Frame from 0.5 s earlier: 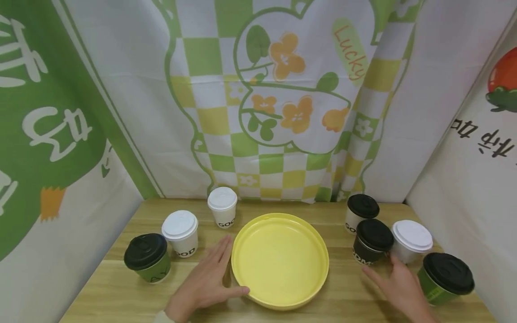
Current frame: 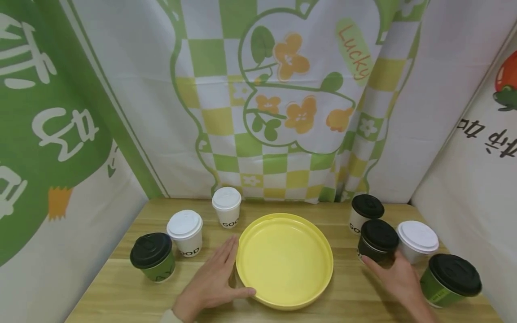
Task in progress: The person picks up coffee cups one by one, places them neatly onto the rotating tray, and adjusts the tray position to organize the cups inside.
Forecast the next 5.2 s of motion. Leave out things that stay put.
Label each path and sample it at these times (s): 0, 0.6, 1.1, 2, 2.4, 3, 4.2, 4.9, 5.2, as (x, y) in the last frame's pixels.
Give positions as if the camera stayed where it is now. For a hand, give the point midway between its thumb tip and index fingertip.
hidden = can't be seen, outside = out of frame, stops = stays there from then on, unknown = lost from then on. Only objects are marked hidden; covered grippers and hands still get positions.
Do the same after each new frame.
black cup with black lid: (377, 242) (377, 242) (370, 239) (329, 233) (301, 236) (267, 246) (255, 253) stops
right hand: (364, 249) (363, 244) (355, 243) (315, 237) (287, 241) (256, 252) (246, 259) (258, 259) (277, 256)

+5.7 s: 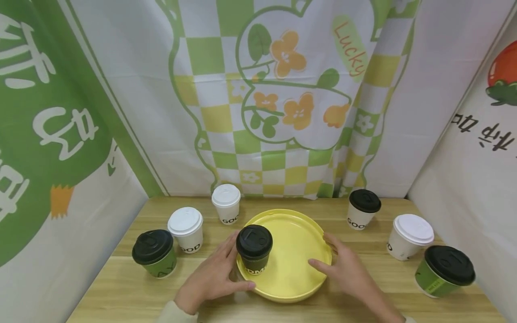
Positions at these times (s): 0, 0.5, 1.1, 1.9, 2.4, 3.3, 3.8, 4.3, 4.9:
black cup with black lid: (254, 249) (253, 247) (253, 240) (253, 238) (254, 232) (257, 226) stops
white cup with black lid: (362, 209) (362, 209) (362, 209) (362, 210) (362, 210) (362, 209) (356, 206) (343, 208) (317, 217)
right hand: (309, 243) (333, 235) (349, 228) (352, 219) (350, 215) (348, 213) (341, 212) (329, 216) (304, 225)

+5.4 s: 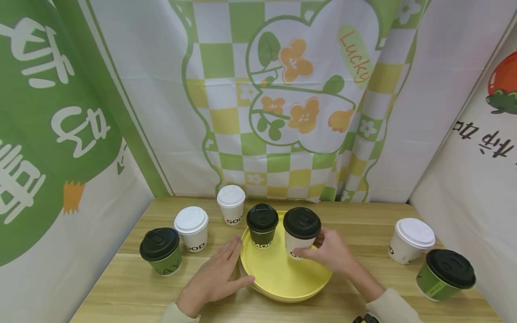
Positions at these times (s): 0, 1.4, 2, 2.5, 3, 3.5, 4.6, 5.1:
black cup with black lid: (262, 225) (262, 225) (262, 225) (262, 225) (262, 225) (262, 225) (266, 219) (275, 216)
white cup with black lid: (301, 233) (263, 255) (264, 256) (264, 256) (263, 256) (263, 256) (261, 253) (258, 242)
right hand: (288, 242) (252, 261) (251, 261) (257, 261) (291, 251) (326, 257) (417, 294) unknown

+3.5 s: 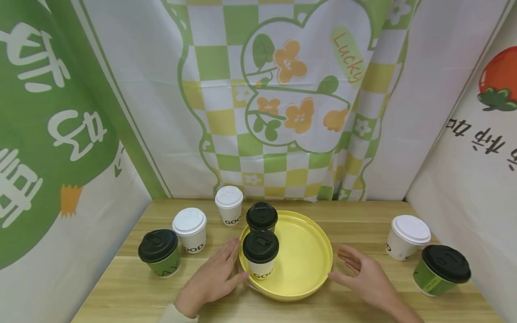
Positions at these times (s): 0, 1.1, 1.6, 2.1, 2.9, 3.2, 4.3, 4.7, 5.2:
black cup with black lid: (262, 220) (263, 219) (273, 215) (277, 215) stops
white cup with black lid: (261, 255) (259, 253) (256, 242) (256, 235) stops
green cup with black lid: (440, 270) (440, 270) (440, 270) (440, 269) (440, 269) (438, 270) (365, 250) (320, 245) (283, 255)
right hand: (324, 255) (414, 290) unknown

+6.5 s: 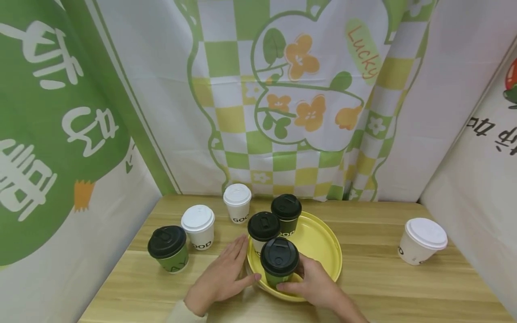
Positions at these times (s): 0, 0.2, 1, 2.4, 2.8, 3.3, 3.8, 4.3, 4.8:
black cup with black lid: (287, 214) (287, 214) (287, 214) (302, 217) (310, 219) (316, 223) stops
white cup with black lid: (263, 233) (263, 233) (263, 233) (272, 221) (278, 218) (284, 218) stops
green cup with black lid: (279, 263) (279, 263) (279, 263) (268, 251) (264, 243) (264, 238) stops
white cup with white lid: (421, 241) (421, 241) (421, 241) (421, 241) (421, 241) (423, 240) (418, 238) (396, 232) (362, 230)
right hand: (268, 267) (267, 266) (312, 262) (417, 264) (418, 255) (404, 243) (399, 240) (378, 235) (347, 232)

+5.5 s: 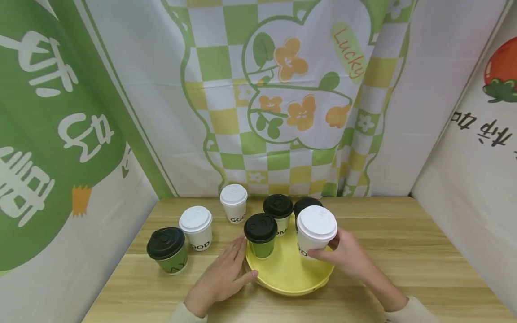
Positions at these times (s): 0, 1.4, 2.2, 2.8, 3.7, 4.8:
white cup with white lid: (316, 231) (294, 241) stops
right hand: (303, 236) (284, 243) (291, 247) (321, 240) (317, 247) unknown

